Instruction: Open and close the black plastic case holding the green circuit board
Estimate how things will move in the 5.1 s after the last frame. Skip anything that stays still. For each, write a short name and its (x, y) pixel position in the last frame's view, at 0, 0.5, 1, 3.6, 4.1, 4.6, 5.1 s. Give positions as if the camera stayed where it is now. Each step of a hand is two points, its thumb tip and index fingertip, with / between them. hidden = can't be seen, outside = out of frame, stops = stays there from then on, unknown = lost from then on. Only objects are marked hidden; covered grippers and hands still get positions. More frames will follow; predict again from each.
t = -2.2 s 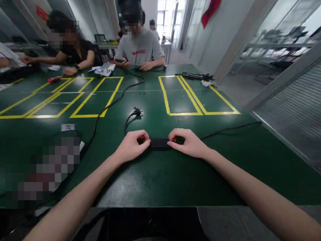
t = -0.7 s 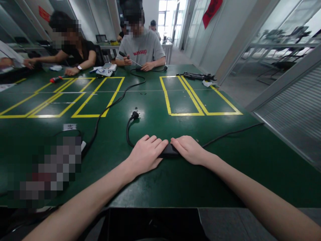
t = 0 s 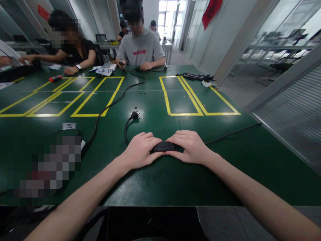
black plastic case lid: (164, 145) (168, 148) (180, 117) (218, 115) (162, 144) (158, 130) (158, 130)
black plastic case base: (164, 150) (167, 152) (179, 120) (214, 119) (159, 152) (161, 150) (161, 150)
green circuit board with black power cord: hidden hidden hidden (219, 117) (164, 149) (164, 145) (163, 142)
left hand: (165, 153)/(161, 147) (166, 154)/(160, 148) (165, 150)/(171, 132) (163, 152)/(164, 147) (164, 155)/(162, 143) (161, 157)/(162, 142) (158, 146)/(161, 137)
right hand: (164, 153)/(166, 146) (168, 157)/(171, 148) (180, 120)/(190, 122) (210, 120)/(216, 118) (161, 154)/(159, 147) (168, 148)/(165, 143) (165, 144)/(165, 141)

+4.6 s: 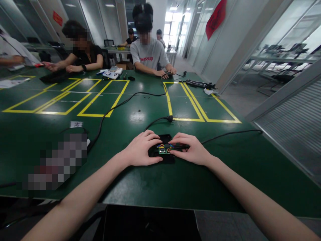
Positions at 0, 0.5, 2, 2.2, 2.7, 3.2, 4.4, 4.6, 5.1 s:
black plastic case lid: (165, 138) (165, 138) (165, 138) (165, 138) (165, 138) (165, 138) (161, 132) stops
black plastic case base: (166, 159) (166, 159) (166, 159) (166, 159) (166, 159) (163, 149) (162, 144) stops
green circuit board with black power cord: (166, 149) (164, 146) (162, 144) (163, 147) (161, 150) (164, 147) (162, 142) stops
left hand: (162, 160)/(164, 145) (159, 149)/(162, 140) (154, 143)/(153, 144) (155, 148)/(152, 149) (153, 151)/(151, 151) (154, 148)/(155, 147) (151, 134)/(152, 133) (153, 135)/(154, 133) (154, 135)/(154, 134)
right hand: (170, 152)/(167, 147) (167, 148)/(166, 145) (174, 141)/(166, 141) (174, 144)/(165, 144) (172, 147)/(163, 146) (174, 145)/(173, 147) (171, 135)/(165, 132) (171, 135)/(168, 133) (171, 136)/(168, 128)

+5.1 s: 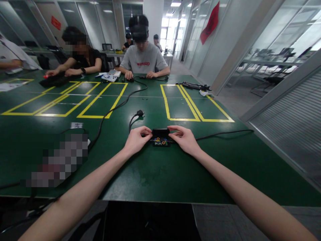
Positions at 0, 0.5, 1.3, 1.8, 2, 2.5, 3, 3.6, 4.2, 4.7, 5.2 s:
black plastic case lid: (160, 133) (161, 134) (160, 140) (164, 140) (165, 141) (164, 147) (162, 146) (158, 142) (168, 142) (173, 130) (230, 114)
black plastic case base: (160, 144) (160, 144) (160, 146) (164, 145) (165, 145) (164, 151) (163, 150) (158, 146) (168, 147) (174, 133) (229, 118)
left hand: (152, 135)/(152, 134) (151, 135)/(152, 135) (152, 139)/(154, 139) (160, 142)/(161, 137) (162, 148)/(163, 137) (167, 155)/(161, 148) (165, 149)/(161, 148) (162, 147)/(160, 142) (162, 148)/(167, 139) (162, 144)/(166, 130) (161, 144)/(165, 136)
right hand: (168, 135)/(165, 128) (168, 136)/(166, 131) (169, 142)/(166, 140) (165, 145)/(162, 139) (164, 148)/(163, 141) (162, 153)/(166, 149) (164, 154)/(163, 147) (165, 143)/(160, 143) (167, 138)/(168, 143) (174, 134)/(170, 127) (226, 116)/(231, 110)

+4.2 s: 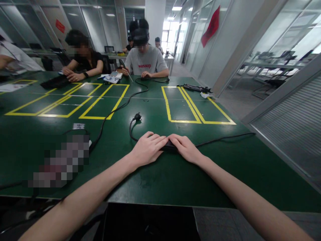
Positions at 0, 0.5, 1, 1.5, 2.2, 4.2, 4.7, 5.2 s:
black plastic case lid: (170, 144) (175, 131) (232, 117) (228, 119) (223, 122) (225, 121) stops
black plastic case base: (170, 149) (175, 135) (231, 120) (227, 122) (221, 125) (218, 125) stops
left hand: (163, 149)/(168, 141) (163, 145)/(167, 132) (162, 146)/(166, 138) (161, 146)/(166, 139) (161, 148)/(165, 141) (161, 149)/(164, 143) stops
right hand: (168, 140)/(169, 145) (175, 136)/(171, 129) (227, 118)/(232, 112) unknown

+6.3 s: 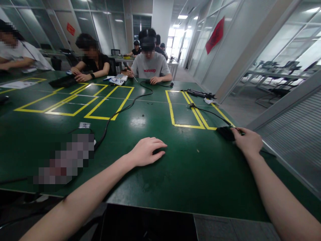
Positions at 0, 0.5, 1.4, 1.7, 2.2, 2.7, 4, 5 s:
black plastic case lid: hidden hidden (167, 147) (172, 141) (170, 143) (167, 142) (167, 138) (167, 138)
black plastic case base: hidden hidden (163, 153) (168, 161) stops
green circuit board with black power cord: hidden hidden (162, 151) (165, 145) (162, 144) (159, 147) (160, 149) (161, 147)
left hand: (164, 152)/(167, 149) (164, 153)/(167, 150) (162, 160)/(158, 150) (161, 156)/(164, 141) (159, 147)/(160, 144) (156, 153)/(158, 145) (153, 148)/(162, 142) (160, 154)/(161, 142)

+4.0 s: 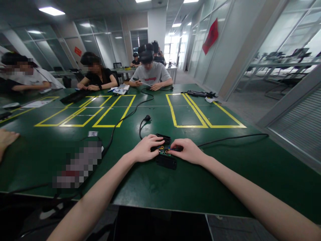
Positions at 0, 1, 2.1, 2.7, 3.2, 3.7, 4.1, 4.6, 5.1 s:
black plastic case base: (167, 162) (167, 162) (167, 162) (167, 162) (167, 162) (167, 162) (168, 149) stops
green circuit board with black power cord: (165, 151) (165, 149) (167, 145) (167, 144) (167, 140) (167, 149) (168, 146) stops
left hand: (158, 151)/(167, 144) (165, 156)/(165, 144) (164, 149)/(167, 140) (159, 143)/(163, 142) (159, 139)/(160, 140) (158, 148)/(157, 149) (159, 146)/(161, 145) (159, 146)/(161, 148) (160, 146)/(161, 149)
right hand: (168, 152)/(170, 151) (170, 150)/(169, 149) (172, 147)/(169, 142) (171, 148)/(170, 141) (178, 138)/(179, 142) (178, 145)/(179, 150) (179, 145)/(178, 147) (177, 146)/(181, 150) (175, 145)/(179, 149)

